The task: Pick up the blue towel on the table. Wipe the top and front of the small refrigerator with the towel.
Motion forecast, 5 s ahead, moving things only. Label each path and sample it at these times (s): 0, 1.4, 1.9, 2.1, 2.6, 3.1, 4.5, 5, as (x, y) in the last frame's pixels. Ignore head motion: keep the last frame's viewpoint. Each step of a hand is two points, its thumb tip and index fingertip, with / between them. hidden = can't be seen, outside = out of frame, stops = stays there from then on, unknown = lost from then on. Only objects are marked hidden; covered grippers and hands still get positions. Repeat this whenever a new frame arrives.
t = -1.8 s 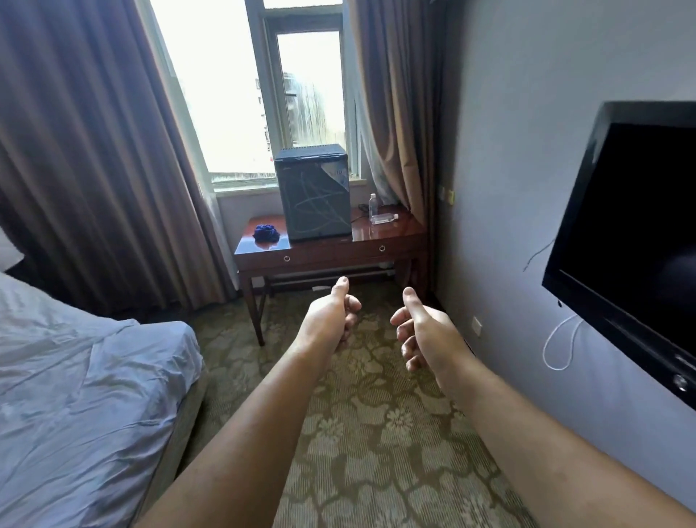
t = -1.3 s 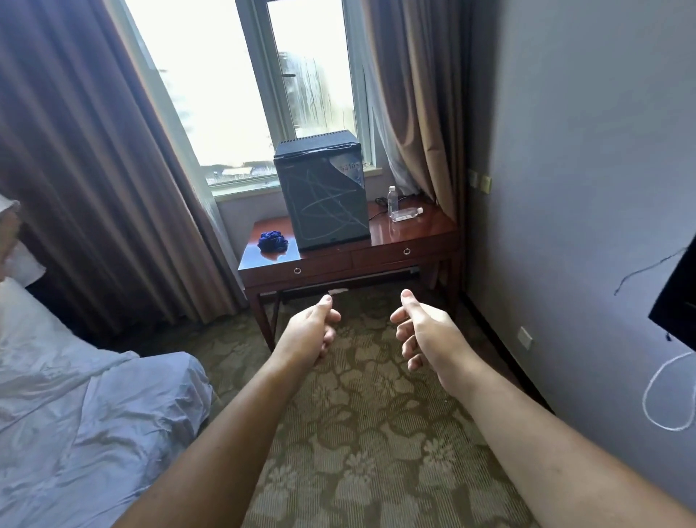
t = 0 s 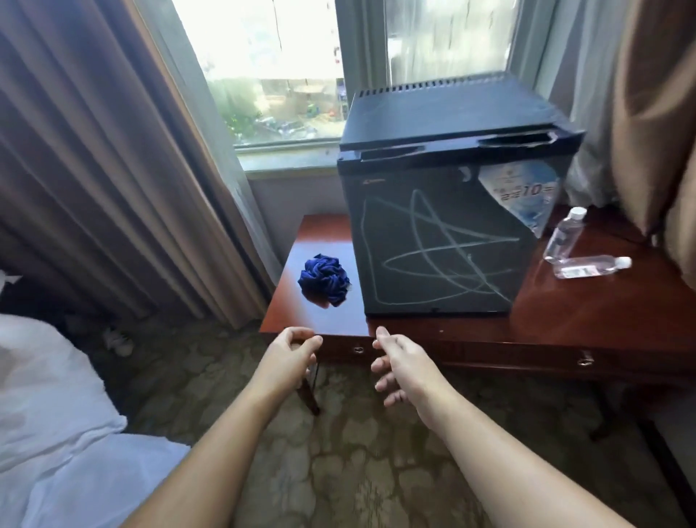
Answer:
blue towel: (324, 279) (305, 281) (294, 288) (320, 311) (372, 310) (357, 247) (358, 146) (365, 105)
left hand: (315, 333)/(314, 332) (291, 280)/(301, 270) (289, 282)/(297, 273) (307, 305)/(319, 294) (336, 299)/(359, 278) (331, 249)/(341, 242) (345, 128)/(361, 130) (356, 91)/(358, 101)
right hand: (378, 324)/(370, 343) (304, 271)/(317, 280) (297, 281)/(312, 288) (312, 309)/(335, 317) (357, 326)/(355, 329) (358, 222)/(364, 222) (368, 139)/(375, 107) (370, 106)/(380, 99)

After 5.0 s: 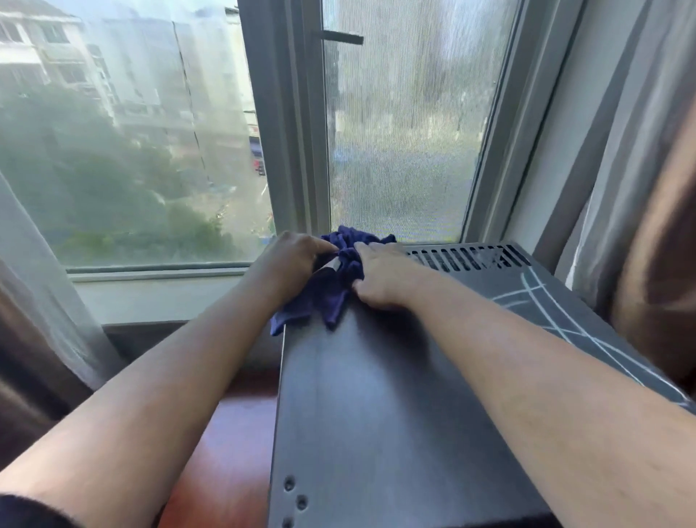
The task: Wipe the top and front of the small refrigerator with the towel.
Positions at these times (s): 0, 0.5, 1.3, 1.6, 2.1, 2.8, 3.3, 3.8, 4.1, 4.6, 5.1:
blue towel: (337, 269) (368, 297) (635, 418) (548, 299) (434, 264) (604, 378) outside outside (359, 514) (320, 365) (342, 265)
left hand: (325, 258)/(327, 267) (383, 307)/(369, 277) (639, 439)/(633, 391) (541, 315)/(544, 294) (413, 273)/(422, 264) (579, 404)/(598, 371) outside outside outside/(362, 497) (318, 387)/(327, 334) (340, 281)/(333, 269)
right hand: (351, 284)/(361, 257) (402, 329)/(388, 299) (659, 456)/(621, 368) (561, 324)/(538, 285) (443, 283)/(437, 268) (641, 438)/(596, 370) outside outside/(451, 522) outside/(367, 495) (327, 391)/(349, 317) (351, 285)/(357, 258)

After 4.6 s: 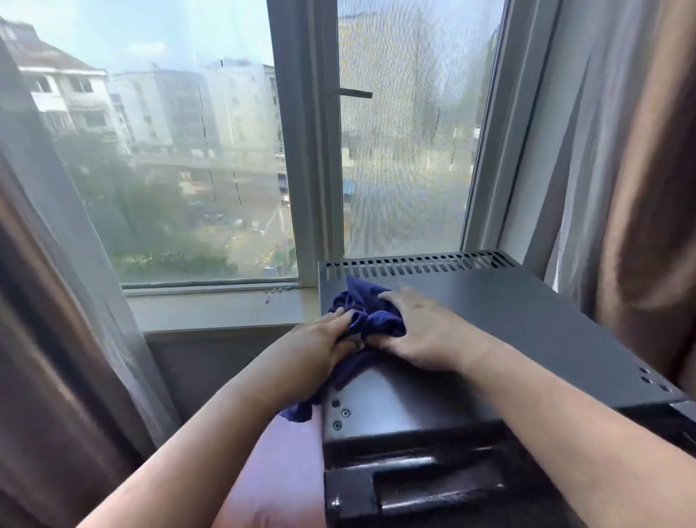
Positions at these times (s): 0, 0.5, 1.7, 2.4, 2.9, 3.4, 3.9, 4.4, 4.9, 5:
blue towel: (359, 324) (363, 259) (568, 384) outside outside outside outside outside outside outside
left hand: (360, 336)/(361, 302) (363, 271)/(355, 264) (567, 417)/(566, 365) outside outside outside/(361, 522) outside outside outside outside
right hand: (366, 340)/(377, 291) (372, 274)/(374, 255) (608, 432)/(596, 372) outside outside outside/(437, 521) outside outside outside/(625, 514) outside/(622, 522)

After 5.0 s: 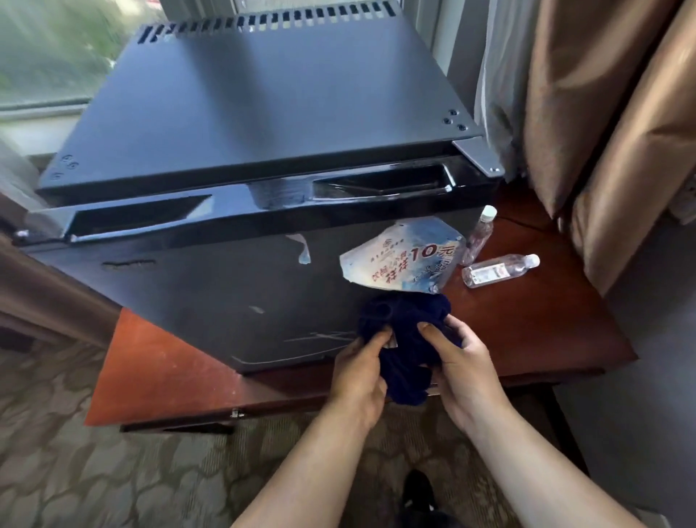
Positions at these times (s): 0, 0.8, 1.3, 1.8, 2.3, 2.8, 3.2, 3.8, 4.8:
blue towel: (405, 337) (215, 355) (297, 336) (339, 359) (410, 355) (322, 376) (202, 380) (389, 345) (224, 382)
left hand: (392, 331)/(394, 322) (198, 353)/(219, 340) (266, 333)/(284, 318) (319, 339)/(336, 335) (399, 347)/(400, 344) (302, 373)/(310, 369) (179, 372)/(210, 361) (373, 346)/(372, 331) (214, 387)/(212, 375)
right hand: (421, 326)/(427, 310) (261, 337)/(268, 326) (350, 288)/(339, 257) (363, 336)/(376, 317) (429, 336)/(434, 325) (340, 361)/(342, 362) (227, 362)/(239, 359) (420, 336)/(404, 329) (241, 377)/(252, 368)

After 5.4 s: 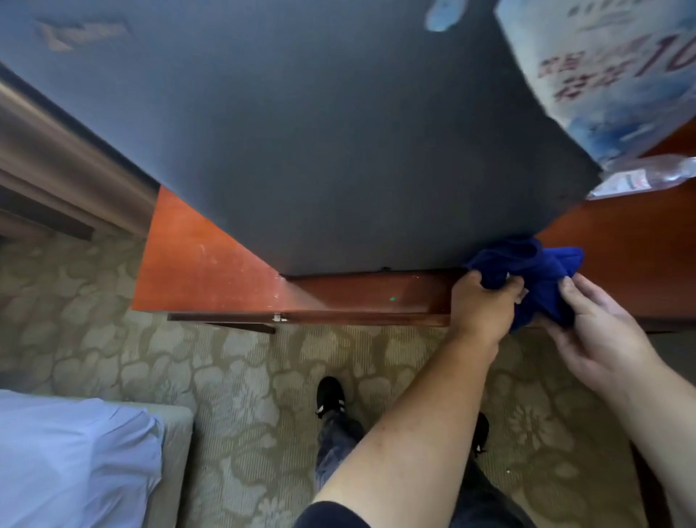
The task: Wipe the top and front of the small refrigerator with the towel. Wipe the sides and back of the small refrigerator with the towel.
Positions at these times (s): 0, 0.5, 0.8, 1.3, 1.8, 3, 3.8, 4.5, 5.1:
blue towel: (527, 278) (431, 287) (304, 292) (391, 291) (558, 290) outside outside outside outside
left hand: (512, 284)/(509, 284) (416, 296)/(417, 289) (295, 299)/(299, 291) (389, 301)/(388, 295) (550, 293)/(544, 281) outside outside outside outside
right hand: (564, 273)/(567, 265) (442, 293)/(447, 279) (317, 300)/(324, 286) (418, 299)/(423, 285) (578, 307)/(580, 286) outside outside outside outside

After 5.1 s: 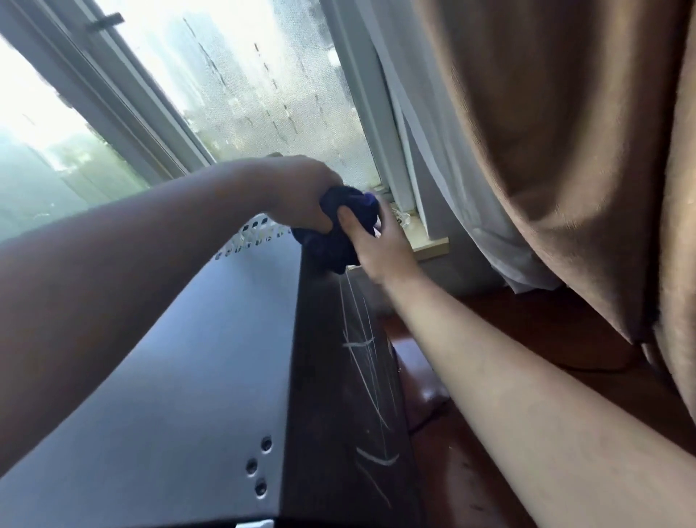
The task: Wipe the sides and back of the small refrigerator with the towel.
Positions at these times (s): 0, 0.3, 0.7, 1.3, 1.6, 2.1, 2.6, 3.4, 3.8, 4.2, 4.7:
blue towel: (339, 226) (339, 240) (359, 377) (392, 468) (397, 509) (391, 482) (399, 508) (373, 397) (408, 448) (352, 280) (389, 381)
left hand: (331, 226)/(334, 207) (334, 248)/(338, 222) (353, 374)/(347, 355) outside outside (417, 523)/(416, 498) (409, 517)/(414, 506) (388, 424)/(398, 402) (415, 450)/(419, 437) (362, 296)/(371, 282) (396, 391)/(396, 384)
right hand: (339, 213)/(352, 194) (342, 229)/(335, 221) (362, 371)/(353, 344) (417, 475)/(395, 442) (422, 498)/(387, 469) (404, 477)/(391, 454) (427, 512)/(401, 486) (386, 418)/(377, 380) (414, 452)/(403, 422) (355, 292)/(350, 256) (392, 386)/(388, 368)

